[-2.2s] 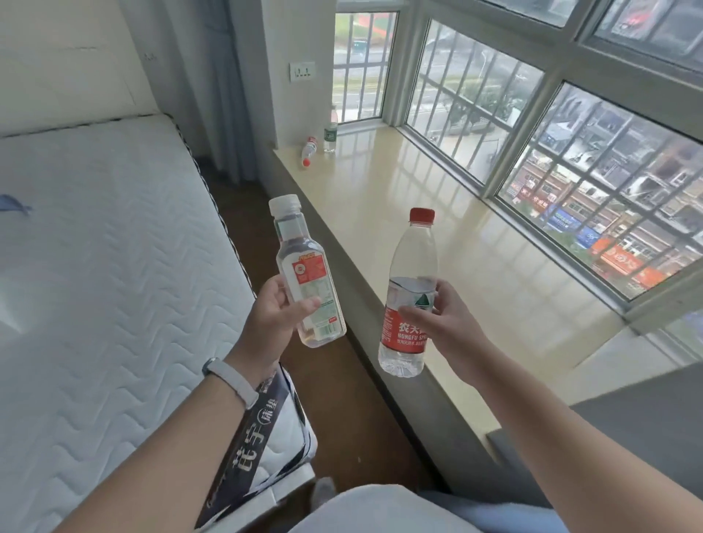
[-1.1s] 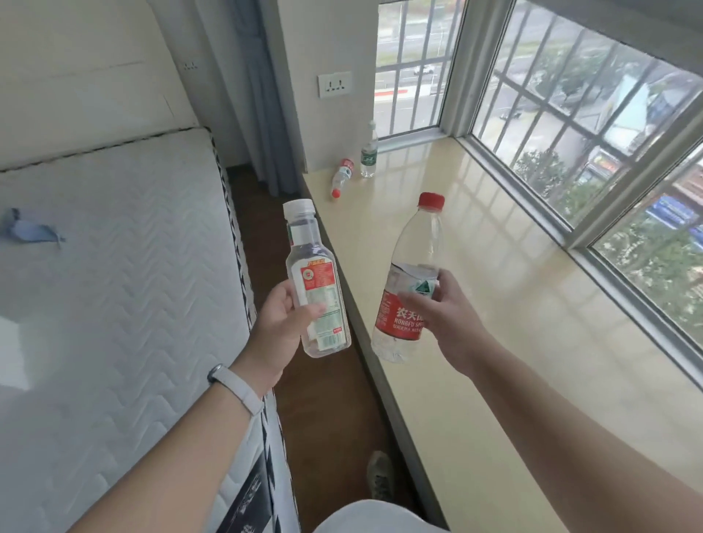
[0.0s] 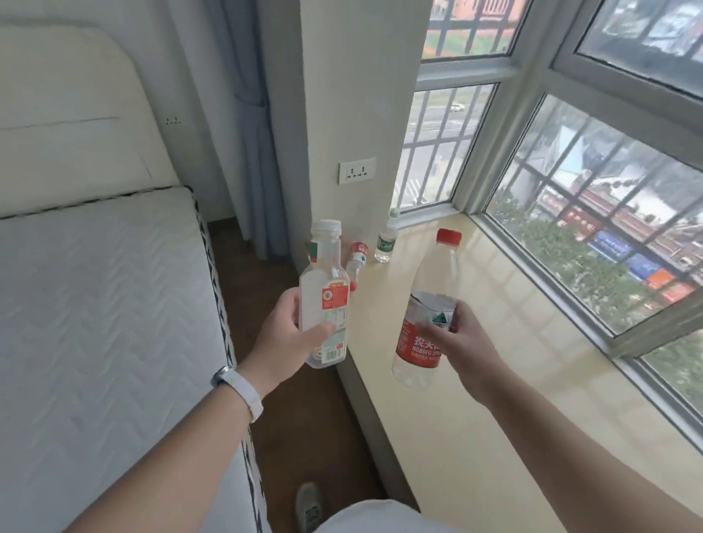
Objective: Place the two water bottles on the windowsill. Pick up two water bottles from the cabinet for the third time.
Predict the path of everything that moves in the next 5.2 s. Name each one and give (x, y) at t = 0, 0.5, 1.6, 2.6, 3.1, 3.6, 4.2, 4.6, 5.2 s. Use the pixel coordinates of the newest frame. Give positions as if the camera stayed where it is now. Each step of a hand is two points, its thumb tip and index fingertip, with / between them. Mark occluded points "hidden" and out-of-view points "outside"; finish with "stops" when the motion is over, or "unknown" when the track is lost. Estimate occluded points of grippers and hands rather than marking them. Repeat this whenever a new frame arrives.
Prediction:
square bottle with white cap: (326, 297) (286, 244) (350, 167) (412, 221) (397, 256) (382, 270) (381, 262) (381, 262) hidden
red-capped water bottle: (428, 308) (382, 263) (396, 189) (439, 248) (424, 278) (405, 294) (397, 293) stops
left hand: (333, 323)/(321, 294) (291, 266)/(283, 246) (348, 186)/(349, 169) (402, 235)/(406, 221) (397, 268)/(394, 256) (379, 284)/(380, 265) (378, 247)/(391, 232) (397, 211)/(411, 210) (423, 236)/(443, 239)
right hand: (416, 326)/(427, 304) (362, 268)/(385, 260) (380, 189)/(397, 187) (420, 244)/(441, 249) (409, 272)/(427, 280) (391, 287)/(412, 294) (402, 266)/(428, 272) (411, 240)/(434, 249) (448, 252)/(477, 273)

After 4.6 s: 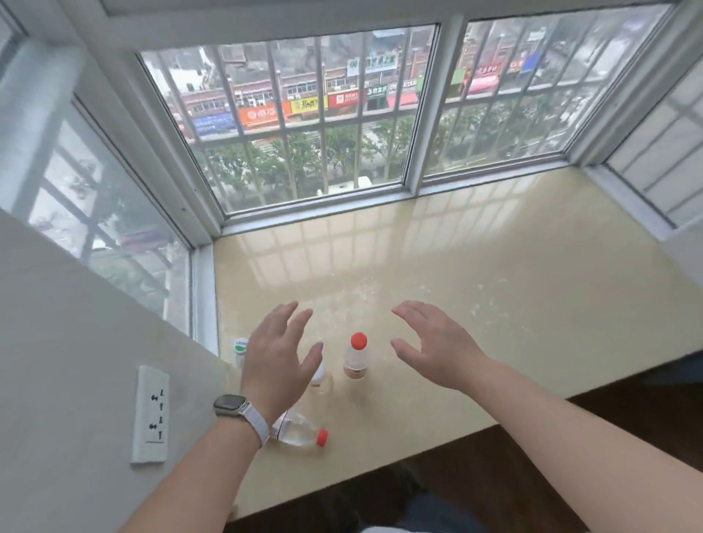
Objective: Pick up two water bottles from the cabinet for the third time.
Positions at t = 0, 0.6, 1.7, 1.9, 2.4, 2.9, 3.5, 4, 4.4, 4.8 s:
left hand: (316, 343)/(306, 318) (443, 329)/(428, 297) outside outside outside outside outside outside outside outside
right hand: (393, 340)/(394, 308) (525, 310)/(502, 278) outside outside outside outside outside outside outside outside

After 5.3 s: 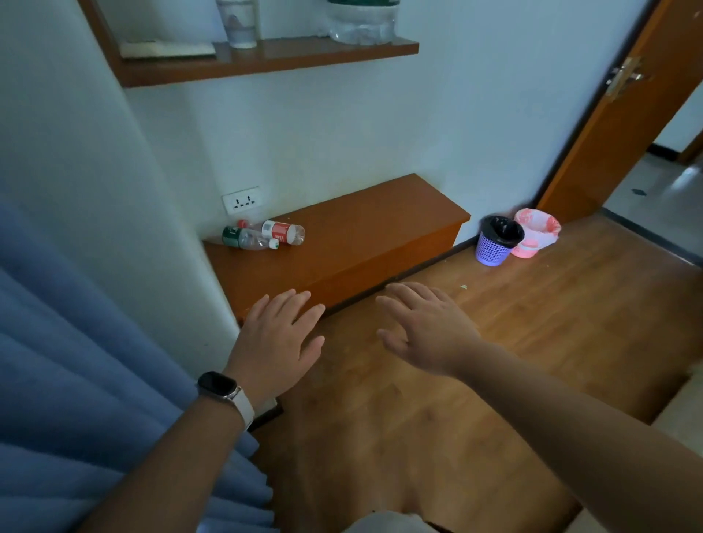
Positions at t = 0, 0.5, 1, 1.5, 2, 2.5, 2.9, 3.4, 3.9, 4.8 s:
green-label water bottle: (246, 238) (246, 238) (246, 238) (246, 238) (246, 238) (246, 238) (246, 241) (245, 252) (253, 259) (251, 233)
red-capped water bottle: (275, 231) (275, 231) (275, 231) (275, 231) (275, 231) (275, 231) (270, 232) (269, 242) (290, 234) (288, 207)
left hand: (319, 336)/(316, 312) (305, 300)/(295, 280) (348, 229)/(335, 219) (323, 229)/(309, 224) (275, 236)/(267, 226) (254, 242)/(246, 233) (240, 234)/(234, 219) (244, 248)/(236, 231) (252, 255)/(246, 242) (265, 222)/(249, 217)
right hand: (375, 330)/(374, 295) (350, 283)/(345, 260) (378, 213)/(366, 202) (353, 211)/(341, 201) (313, 199)/(304, 190) (283, 215)/(278, 206) (275, 225)/(274, 212) (271, 236)/(273, 229) (288, 226)/(290, 222) (293, 202)/(288, 194)

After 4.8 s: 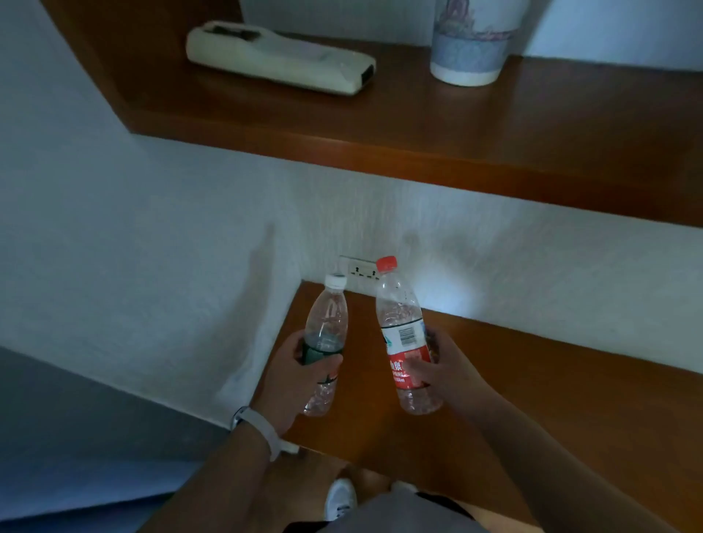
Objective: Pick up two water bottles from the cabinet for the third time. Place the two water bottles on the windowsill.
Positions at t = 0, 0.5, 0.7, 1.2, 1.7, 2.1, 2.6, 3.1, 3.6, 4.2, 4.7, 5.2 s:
green-label water bottle: (324, 345) (316, 342) (290, 377) (200, 518) outside hidden hidden hidden hidden hidden hidden hidden
red-capped water bottle: (405, 336) (396, 315) (369, 328) (276, 414) outside outside hidden hidden hidden hidden hidden hidden
left hand: (340, 359)/(324, 336) (344, 348)/(313, 334) (320, 381)/(288, 371) (235, 519)/(189, 527) outside unknown
right hand: (401, 359)/(410, 330) (408, 350)/(398, 314) (388, 365)/(374, 325) (306, 469)/(275, 415) outside unknown

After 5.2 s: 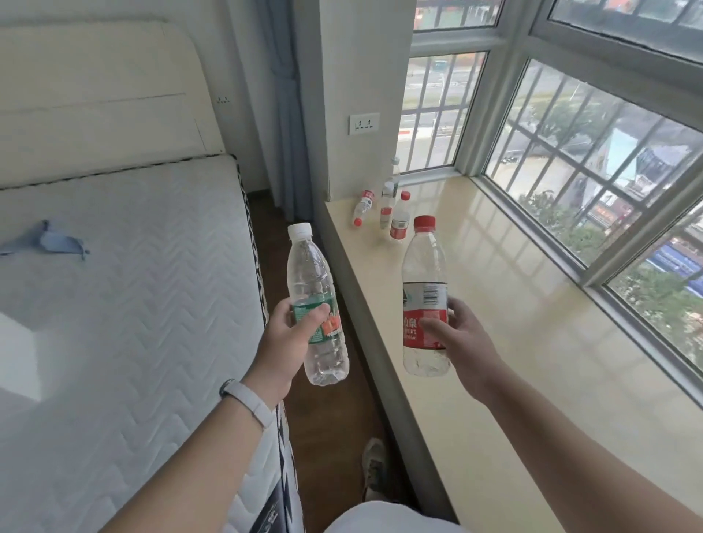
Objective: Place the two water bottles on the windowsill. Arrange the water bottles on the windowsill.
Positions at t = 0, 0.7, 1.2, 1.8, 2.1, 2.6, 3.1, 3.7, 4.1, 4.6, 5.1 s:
green-label water bottle: (316, 306) (367, 194) (368, 166) (350, 135) (371, 139) (408, 158) (416, 211) (414, 239) (409, 247) (409, 234) (409, 234)
red-capped water bottle: (425, 298) (436, 199) (435, 180) (404, 150) (421, 153) (448, 186) (442, 238) (423, 265) (417, 278) (415, 251) (415, 251)
left hand: (327, 308)/(320, 301) (372, 192)/(367, 196) (375, 165)/(371, 172) (351, 135)/(354, 139) (371, 142)/(374, 140) (407, 168)/(410, 161) (412, 221)/(418, 214) (411, 246)/(417, 239) (400, 252)/(414, 243) (395, 223)/(409, 217) (373, 194)/(386, 194)
right hand: (423, 325)/(425, 301) (430, 209)/(435, 201) (424, 184)/(434, 184) (393, 157)/(401, 158) (405, 159)/(418, 163) (429, 191)/(446, 192) (420, 240)/(440, 241) (409, 264)/(427, 268) (404, 270)/(420, 283) (406, 256)/(431, 269) (403, 198)/(419, 205)

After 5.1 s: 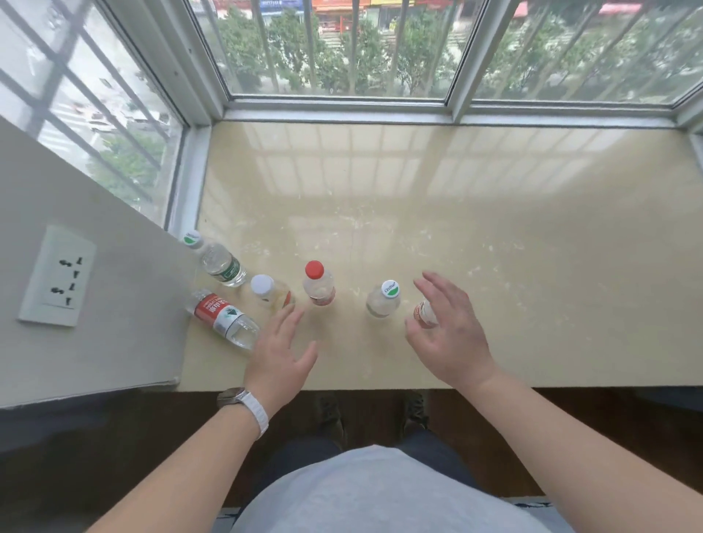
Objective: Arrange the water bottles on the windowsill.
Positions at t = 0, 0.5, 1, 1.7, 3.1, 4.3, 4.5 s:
square bottle with white cap: (274, 293) (274, 293) (274, 293) (255, 279) (255, 263) stops
red-capped water bottle: (319, 284) (319, 284) (319, 284) (311, 274) (293, 258) stops
left hand: (314, 343)/(303, 310) (263, 350)/(250, 325) (276, 315)/(245, 290) (273, 279)/(257, 275) (271, 266)/(247, 257) (267, 290)/(243, 274) (277, 309)/(263, 286)
right hand: (411, 315)/(416, 284) (322, 342)/(331, 305) (308, 306)/(338, 266) (294, 281)/(309, 257) (285, 270)/(293, 243) (291, 270)/(310, 237) (298, 274)/(309, 244)

